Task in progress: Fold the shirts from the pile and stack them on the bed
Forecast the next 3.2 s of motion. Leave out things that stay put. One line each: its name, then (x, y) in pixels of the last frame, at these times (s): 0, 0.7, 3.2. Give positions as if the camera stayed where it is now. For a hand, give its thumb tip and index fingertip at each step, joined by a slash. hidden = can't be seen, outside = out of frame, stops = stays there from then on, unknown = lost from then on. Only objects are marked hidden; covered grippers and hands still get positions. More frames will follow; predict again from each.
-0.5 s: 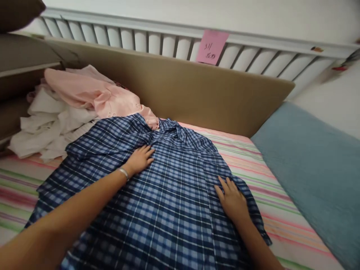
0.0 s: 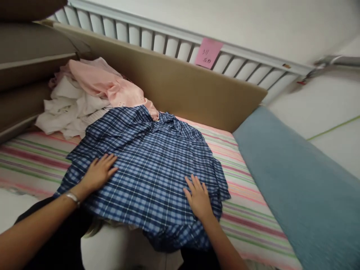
left hand: (117, 170)/(119, 159) (91, 169)/(88, 160) (68, 193)/(62, 198)
right hand: (187, 188)/(186, 178) (220, 224)/(223, 239) (170, 268)/(173, 265)

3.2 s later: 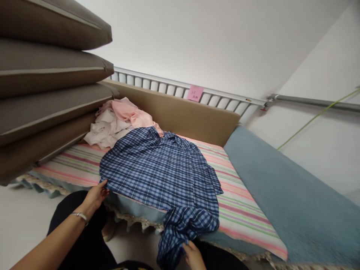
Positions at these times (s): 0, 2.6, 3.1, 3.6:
blue plaid shirt: (163, 176) (161, 158) (170, 166) (175, 171)
left hand: (108, 182)/(106, 184) (117, 164)/(122, 159) (114, 170)/(122, 166) (118, 179)/(126, 172)
right hand: (181, 239)/(183, 242) (209, 181)/(219, 185) unknown

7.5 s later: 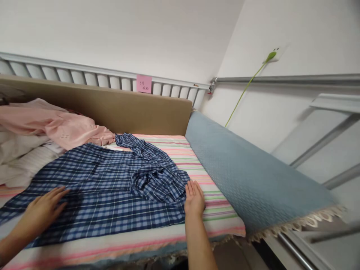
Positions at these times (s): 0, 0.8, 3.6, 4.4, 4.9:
blue plaid shirt: (110, 187) (120, 181) (126, 188) (131, 192) (111, 191)
left hand: (71, 200)/(77, 193) (171, 170)/(174, 171) (56, 194)/(52, 194) (37, 206)/(30, 198) (36, 208)/(32, 201)
right hand: (195, 183)/(194, 181) (200, 182)/(196, 181) (169, 205)/(172, 225) (173, 209)/(176, 220) unknown

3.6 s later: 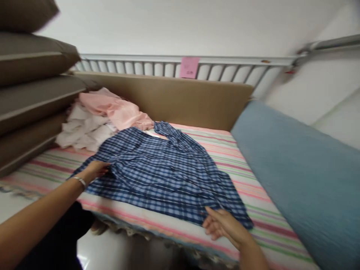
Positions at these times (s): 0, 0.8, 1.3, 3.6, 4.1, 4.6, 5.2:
blue plaid shirt: (160, 173) (165, 178) (148, 171) (144, 157) (146, 165) (136, 159) (147, 171)
left hand: (112, 163)/(110, 162) (101, 168)/(98, 161) (101, 169)/(99, 163) (140, 171)/(147, 167) unknown

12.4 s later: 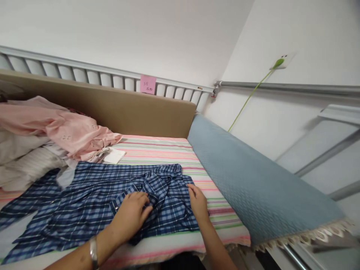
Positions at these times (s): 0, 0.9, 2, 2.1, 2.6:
blue plaid shirt: (107, 201) (120, 195) (128, 207) (125, 204) (127, 204)
left hand: (151, 207)/(152, 202) (128, 210)/(132, 215) (129, 197)/(132, 195) (127, 195)/(131, 192) (77, 176)/(73, 178)

